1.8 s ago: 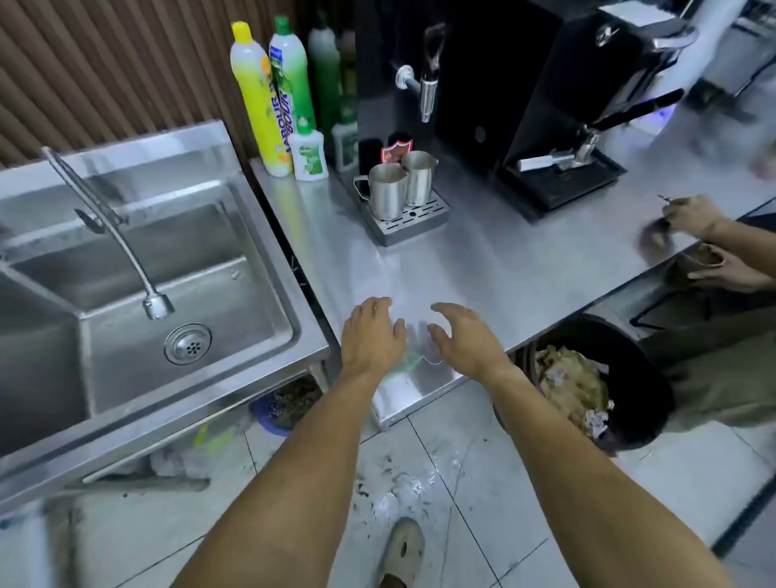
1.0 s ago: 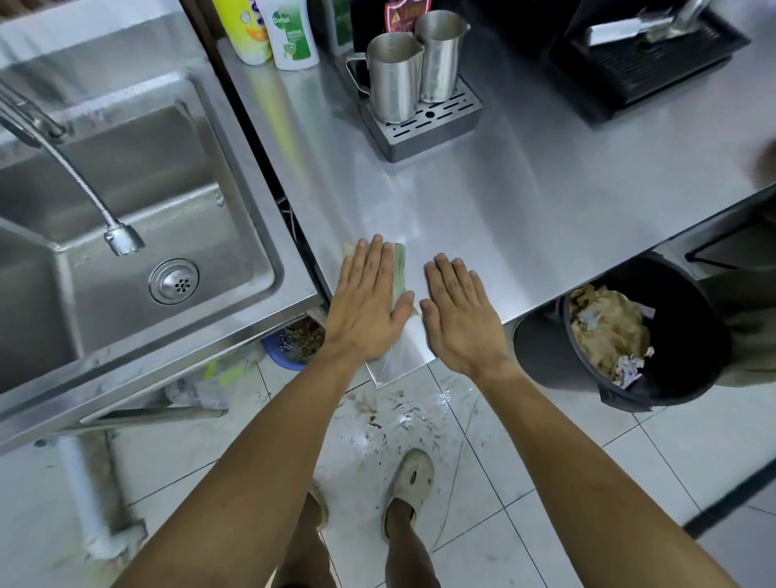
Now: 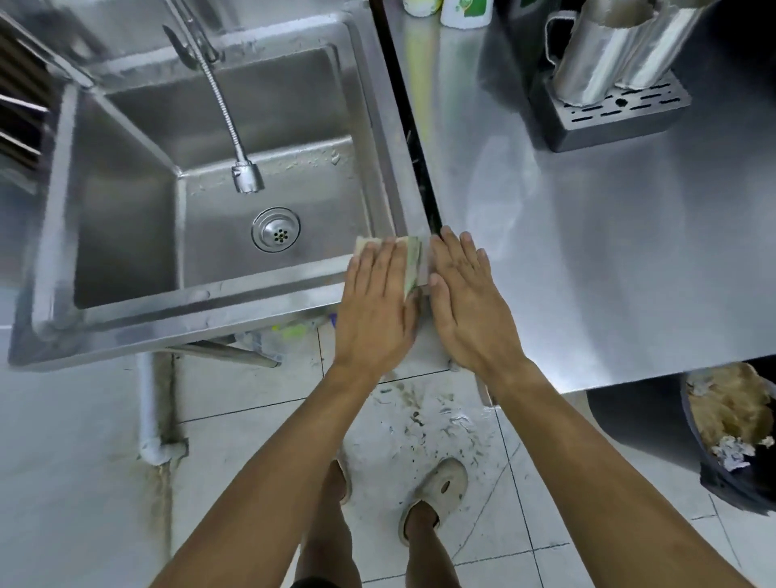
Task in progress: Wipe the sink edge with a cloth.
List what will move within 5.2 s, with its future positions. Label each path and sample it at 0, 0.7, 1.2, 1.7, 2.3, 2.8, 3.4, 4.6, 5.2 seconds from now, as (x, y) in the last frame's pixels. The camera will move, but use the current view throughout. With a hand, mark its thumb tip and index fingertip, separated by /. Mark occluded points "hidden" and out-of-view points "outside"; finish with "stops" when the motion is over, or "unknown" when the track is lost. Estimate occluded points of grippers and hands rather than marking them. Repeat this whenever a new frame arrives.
light green cleaning cloth: (388, 265) (312, 272) (298, 277) (251, 290) (165, 311) (171, 308) (104, 323) (22, 303) (27, 283)
left hand: (412, 284)/(394, 247) (340, 284)/(324, 248) (324, 289)/(311, 256) (272, 300)/(261, 273) (195, 303)/(167, 287) (204, 319)/(190, 288) (129, 329)/(119, 303) (44, 305)/(33, 273) (49, 288)/(44, 256)
right hand: (440, 277)/(439, 237) (385, 293)/(371, 255) (370, 288)/(357, 247) (349, 291)/(332, 256) (268, 312)/(252, 279) (241, 318)/(221, 288) (187, 317)/(182, 290) (131, 337)/(117, 308) (128, 335)/(115, 306)

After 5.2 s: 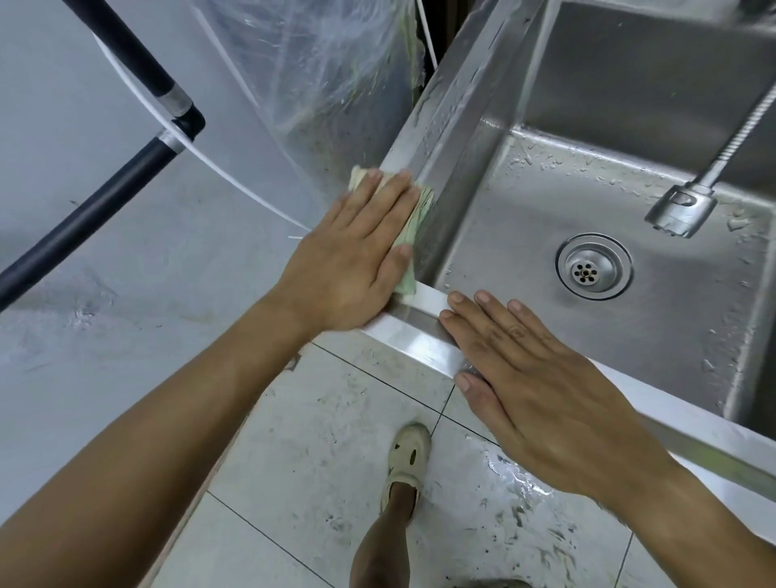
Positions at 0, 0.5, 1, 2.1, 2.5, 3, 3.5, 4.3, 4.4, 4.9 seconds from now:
light green cleaning cloth: (386, 218) (402, 194) (433, 135) (421, 133) (449, 82) (477, 21) (469, 19) outside outside outside
left hand: (404, 239)/(409, 187) (410, 215)/(425, 171) (442, 153)/(454, 108) (399, 249)/(404, 200) (434, 192)/(425, 145) (458, 138)/(448, 101) (464, 131)/(454, 89) (487, 91)/(474, 52) stops
right hand: (469, 372)/(458, 309) (428, 354)/(422, 299) (374, 292)/(393, 242) (430, 148)/(396, 129) (442, 101)/(431, 58) (479, 33)/outside (468, 35)/outside outside outside outside

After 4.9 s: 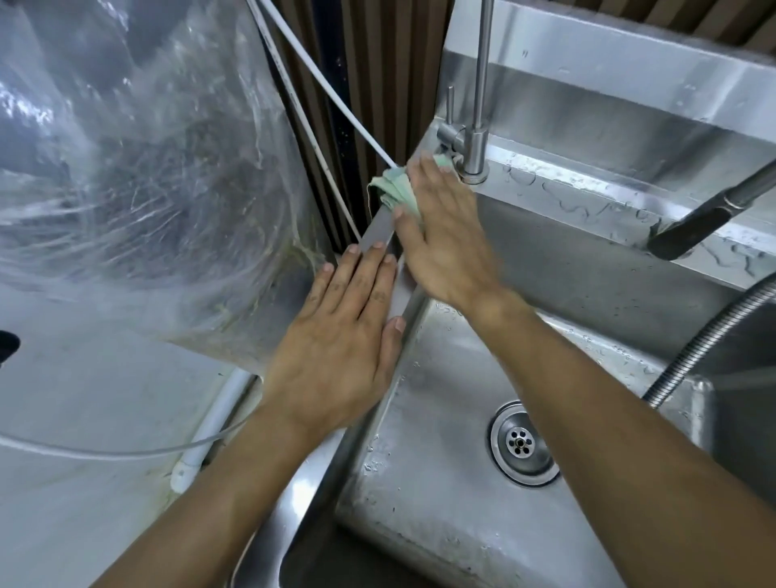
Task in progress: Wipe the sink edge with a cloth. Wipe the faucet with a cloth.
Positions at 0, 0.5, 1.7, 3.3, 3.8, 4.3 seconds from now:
light green cleaning cloth: (411, 186) (423, 192) (475, 56) (503, 67) (514, 65) (525, 62)
left hand: (395, 315)/(382, 257) (393, 319)/(384, 261) (453, 196)/(450, 157) stops
right hand: (401, 205)/(417, 158) (423, 209)/(421, 174) (492, 121)/(455, 68) (492, 159)/(465, 75) unknown

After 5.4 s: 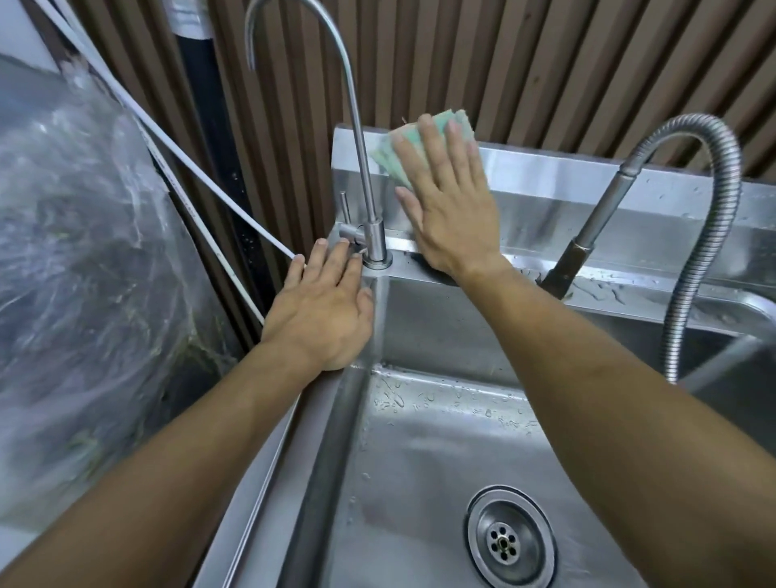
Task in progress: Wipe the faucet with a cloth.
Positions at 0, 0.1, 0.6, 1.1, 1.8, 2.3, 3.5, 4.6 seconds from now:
light green cleaning cloth: (423, 150) (506, 160) (525, 163) (445, 148) (424, 247) (417, 260) (332, 267) (317, 238)
left hand: (364, 284)/(355, 245) (364, 282)/(353, 243) (369, 284)/(356, 244) (369, 284)/(356, 244) (365, 286)/(353, 247) (351, 297)/(328, 249) (339, 337)/(307, 278) (338, 338)/(307, 279)
right hand: (406, 184)/(410, 132) (467, 179)/(502, 133) (487, 181)/(530, 139) (428, 182)/(436, 130) (418, 265)/(432, 236) (394, 265)/(407, 244) (334, 287)/(319, 263) (291, 251)/(306, 233)

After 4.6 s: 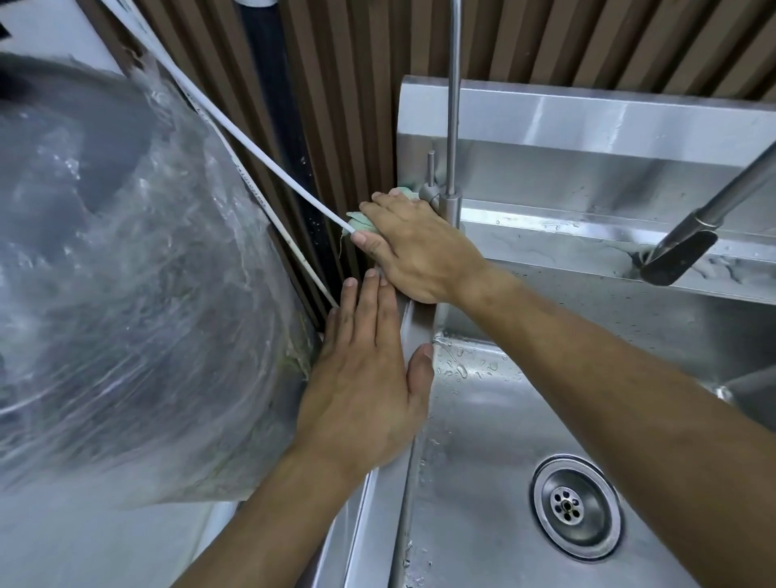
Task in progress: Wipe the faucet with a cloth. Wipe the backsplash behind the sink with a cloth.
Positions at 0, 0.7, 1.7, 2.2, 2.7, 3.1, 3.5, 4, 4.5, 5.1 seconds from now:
light green cleaning cloth: (384, 215) (385, 215) (504, 246) (522, 212) (508, 214) (536, 228) (566, 230) (554, 188) (568, 222) (573, 228)
left hand: (425, 339)/(383, 269) (440, 388)/(394, 295) (447, 364)/(405, 295) (451, 256)/(415, 214) (450, 257)/(426, 217) stops
right hand: (360, 234)/(370, 208) (363, 237)/(369, 202) (528, 259)/(505, 236) (513, 235)/(517, 202) (500, 240)/(498, 207) (504, 235)/(530, 206) (510, 262)/(555, 220) (586, 190)/(587, 174) (497, 256)/(527, 210) (527, 238)/(568, 205)

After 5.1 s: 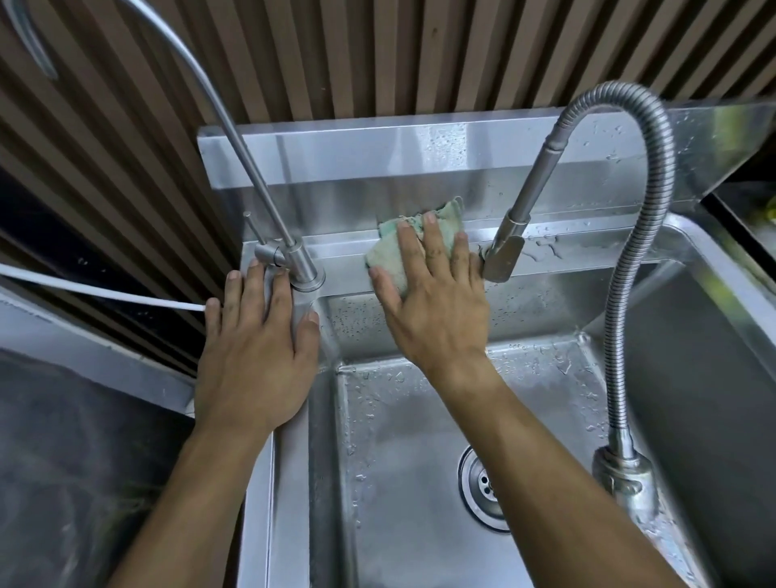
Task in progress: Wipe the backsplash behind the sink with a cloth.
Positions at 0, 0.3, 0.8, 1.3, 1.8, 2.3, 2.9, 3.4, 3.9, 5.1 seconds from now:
light green cleaning cloth: (420, 246) (440, 239) (440, 116) (485, 122) (390, 142) (488, 135) (451, 236) (438, 257) outside (630, 109)
left hand: (306, 310)/(280, 264) (312, 311)/(283, 266) (315, 312)/(283, 265) (318, 316)/(283, 273) (321, 308)/(281, 270) (379, 204)/(400, 157) (384, 178)/(385, 103) (385, 179)/(385, 105) (440, 174)/(433, 93) (485, 178)/(483, 107)
right hand: (381, 266)/(411, 223) (423, 259)/(425, 238) (433, 152)/(465, 99) (447, 142)/(499, 108) (361, 186)/(379, 131) (451, 159)/(499, 119) (430, 257)/(456, 227) (431, 275)/(432, 255) (754, 167)/(774, 108) (585, 157)/(606, 92)

